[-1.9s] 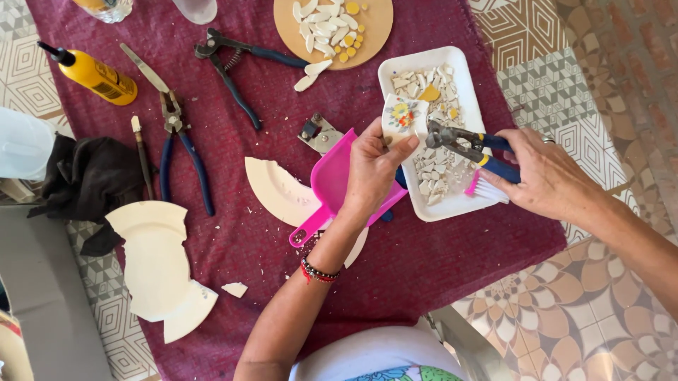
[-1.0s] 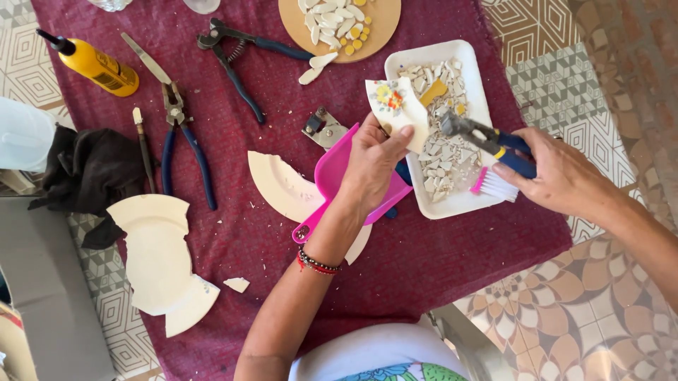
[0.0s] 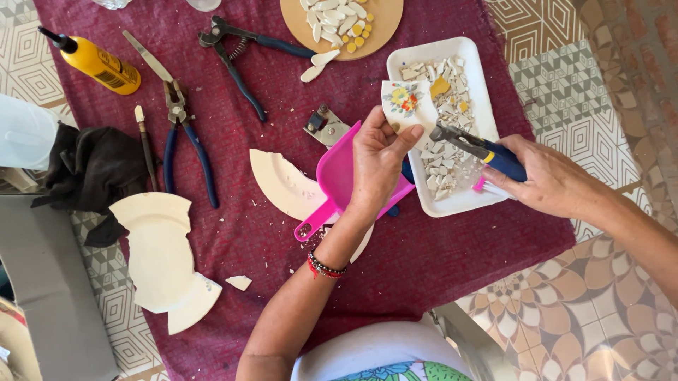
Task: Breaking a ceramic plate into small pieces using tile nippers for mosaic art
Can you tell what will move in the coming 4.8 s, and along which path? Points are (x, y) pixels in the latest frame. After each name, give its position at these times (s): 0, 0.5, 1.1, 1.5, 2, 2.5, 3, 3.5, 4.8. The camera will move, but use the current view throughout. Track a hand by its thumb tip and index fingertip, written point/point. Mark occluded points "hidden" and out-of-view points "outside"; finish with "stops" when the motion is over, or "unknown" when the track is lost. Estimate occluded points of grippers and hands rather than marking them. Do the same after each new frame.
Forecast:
tile nippers with blue and yellow handles: (475, 147) (474, 150) (486, 148) (475, 151) (474, 150) (488, 140) (479, 138) (477, 142) (474, 140)
left hand: (421, 129)/(411, 110) (420, 130)/(408, 109) (412, 121)/(404, 99) (419, 126)/(407, 101) (418, 127)/(407, 103) (414, 118)/(412, 125) (424, 131)/(421, 118) (424, 131)/(420, 128) (421, 129)/(415, 134)
right hand: (485, 175)/(494, 160) (483, 180)/(506, 176) (494, 177)/(505, 155) (485, 180)/(495, 156) (486, 175)/(504, 167) (498, 171)/(509, 137) (487, 170)/(497, 138) (485, 172)/(494, 138) (480, 168)/(492, 140)

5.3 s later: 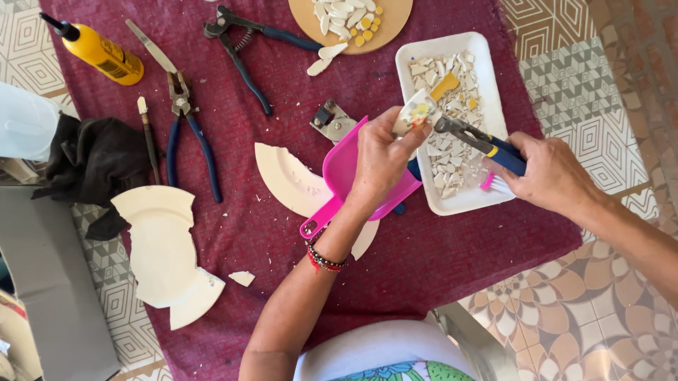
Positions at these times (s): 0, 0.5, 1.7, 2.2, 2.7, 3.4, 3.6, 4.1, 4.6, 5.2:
tile nippers with blue and yellow handles: (480, 141) (492, 140) (499, 133) (422, 189) (241, 265) (417, 172) (379, 198) (378, 147) (467, 159) (541, 160)
ceramic shard with flower print: (417, 113) (417, 127) (416, 126) (279, 188) outside (8, 380) stops
pink dustpan: (345, 173) (345, 173) (345, 173) (345, 173) (345, 173) (345, 173) (345, 173) (372, 134) (366, 127) (366, 127)
long curved cream plate rim piece: (289, 180) (289, 180) (289, 180) (289, 180) (289, 180) (289, 180) (289, 180) (304, 186) (325, 193) (509, 103)
left hand: (429, 127)/(426, 121) (435, 134)/(433, 130) (413, 113)/(427, 110) (251, 195)/(212, 156) outside (237, 294)/(243, 287) (272, 248)/(269, 241) (273, 169)/(246, 146) (284, 168)/(291, 163) (457, 99)/(493, 77)
right hand: (489, 168)/(509, 160) (510, 172)/(516, 133) (509, 166)/(523, 148) (399, 246)/(395, 237) (252, 309)/(248, 304) (392, 221)/(397, 219) (368, 231)/(398, 207) (382, 182)/(397, 165) (442, 194)/(455, 167) (509, 201)/(516, 181)

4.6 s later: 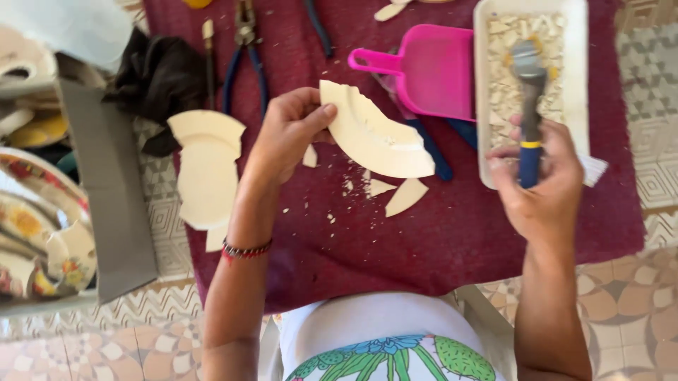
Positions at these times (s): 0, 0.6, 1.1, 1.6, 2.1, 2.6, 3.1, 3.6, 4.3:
tile nippers with blue and yellow handles: (531, 119) (613, 133) (559, 137) (477, 144) (486, 147) (478, 148) (476, 148) (481, 149) (473, 150)
long curved cream plate rim piece: (373, 135) (586, 46) (313, 50) (295, 90) (285, 89) stops
small cream ceramic chip: (309, 157) (309, 157) (309, 157) (309, 157) (309, 157) (309, 157) (263, 79) (291, 87) (291, 87)
small triangular cream shard: (379, 187) (379, 187) (379, 187) (379, 187) (386, 190) (299, 91) stops
narrow pointed cream shard: (406, 197) (406, 197) (406, 197) (406, 197) (406, 197) (406, 197) (406, 197) (414, 192) (320, 105)
left hand: (335, 105)/(342, 103) (538, 44)/(588, 18) (258, 53)/(233, 23) (263, 100)/(229, 73) (380, 190)/(372, 189) (285, 115)/(269, 109) (295, 109)/(281, 100) (406, 203)/(397, 191) (305, 107)/(306, 76)
right hand: (494, 154)/(515, 127) (565, 175)/(579, 154) (514, 184)/(518, 165) (447, 195)/(440, 186) (452, 194)/(452, 178) (448, 200)/(446, 184) (447, 199)/(446, 184) (452, 196)/(450, 179) (445, 203)/(443, 184)

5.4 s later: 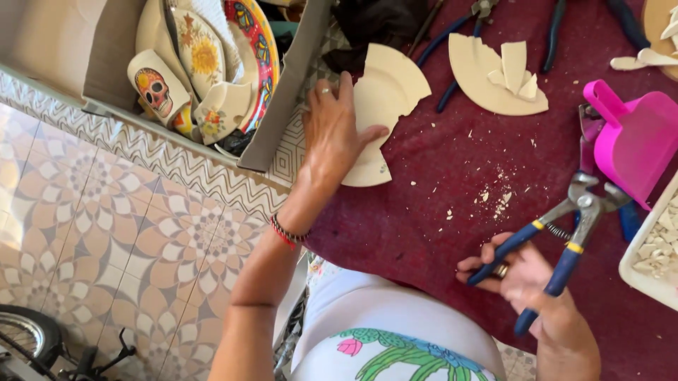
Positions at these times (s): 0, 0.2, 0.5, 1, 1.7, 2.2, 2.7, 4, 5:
tile nippers with blue and yellow handles: (561, 231) (555, 245) (544, 232) (537, 215) (539, 208) (573, 214) (544, 205) (560, 201) (514, 203)
large broken cream plate: (381, 110) (378, 113) (373, 113) (380, 110) (427, 103) (427, 110) (476, 148) (454, 138) (457, 154)
left hand: (384, 129)/(345, 73) (380, 139)/(339, 97) (379, 157)/(330, 110) (394, 138)/(346, 95) (429, 143)/(434, 116) (444, 128)/(428, 86) (461, 139)/(453, 119) (440, 126)/(446, 83) (466, 147)/(462, 112)
right hand: (523, 292)/(494, 243) (501, 291)/(490, 246) (501, 280)/(501, 234) (500, 269)/(493, 225) (488, 257)/(483, 219) (518, 260)/(529, 218) (508, 251)/(516, 210) (523, 255)/(523, 211) (516, 259)/(515, 200)

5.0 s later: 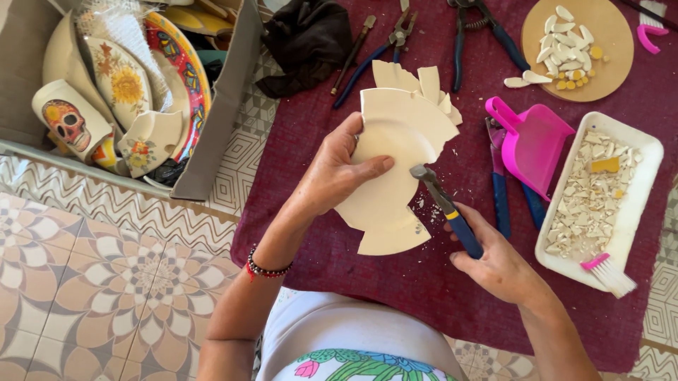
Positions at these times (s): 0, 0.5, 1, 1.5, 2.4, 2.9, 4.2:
tile nippers with blue and yellow handles: (447, 208) (444, 210) (443, 208) (443, 204) (454, 193) (476, 187) (441, 218)
large broken cream plate: (390, 169) (385, 170) (393, 174) (396, 174) (389, 206) (374, 193) (392, 214)
left hand: (396, 162)/(389, 132) (391, 159)/(382, 130) (396, 158)/(384, 134) (398, 173)/(385, 141) (379, 210)/(366, 174) (362, 207)/(348, 173) (378, 189)/(371, 153)
right hand: (455, 259)/(448, 206) (449, 256)/(442, 227) (441, 253)/(443, 243) (446, 252)/(444, 244) (452, 244)/(445, 236) (456, 250)/(443, 217) (449, 259)/(445, 251)

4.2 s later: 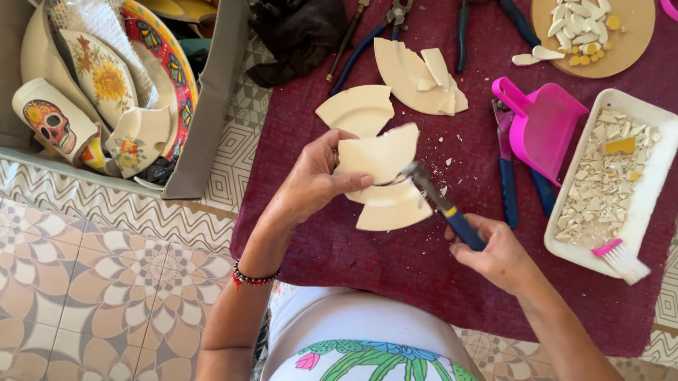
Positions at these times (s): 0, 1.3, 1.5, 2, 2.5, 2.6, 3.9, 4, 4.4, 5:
tile nippers with blue and yellow handles: (445, 207) (497, 200) (498, 205) (462, 218) (465, 211) (465, 211) (452, 223) (450, 223) (454, 216) (453, 217)
large broken cream plate: (393, 207) (391, 208) (387, 205) (391, 198) (388, 181) (387, 178) (402, 180) (401, 180) (399, 175) (399, 168)
jagged flat cream plate piece: (377, 155) (312, 130) stops
left hand: (377, 181)/(369, 143) (383, 210)/(392, 178) (383, 211)/(384, 177) (385, 196)/(390, 162) (388, 178)/(379, 156) (386, 172)/(376, 152) (409, 179)/(409, 153) (408, 177)/(408, 154) (390, 166)/(379, 129) (394, 179)/(362, 153)
right hand: (453, 249)/(450, 241) (475, 262)/(449, 229) (474, 263)/(454, 228) (463, 263)/(461, 215) (461, 260)/(458, 214) (460, 258)/(456, 213) (449, 268)/(448, 218) (449, 268)/(448, 218) (449, 264)/(451, 216) (443, 266)/(439, 225)

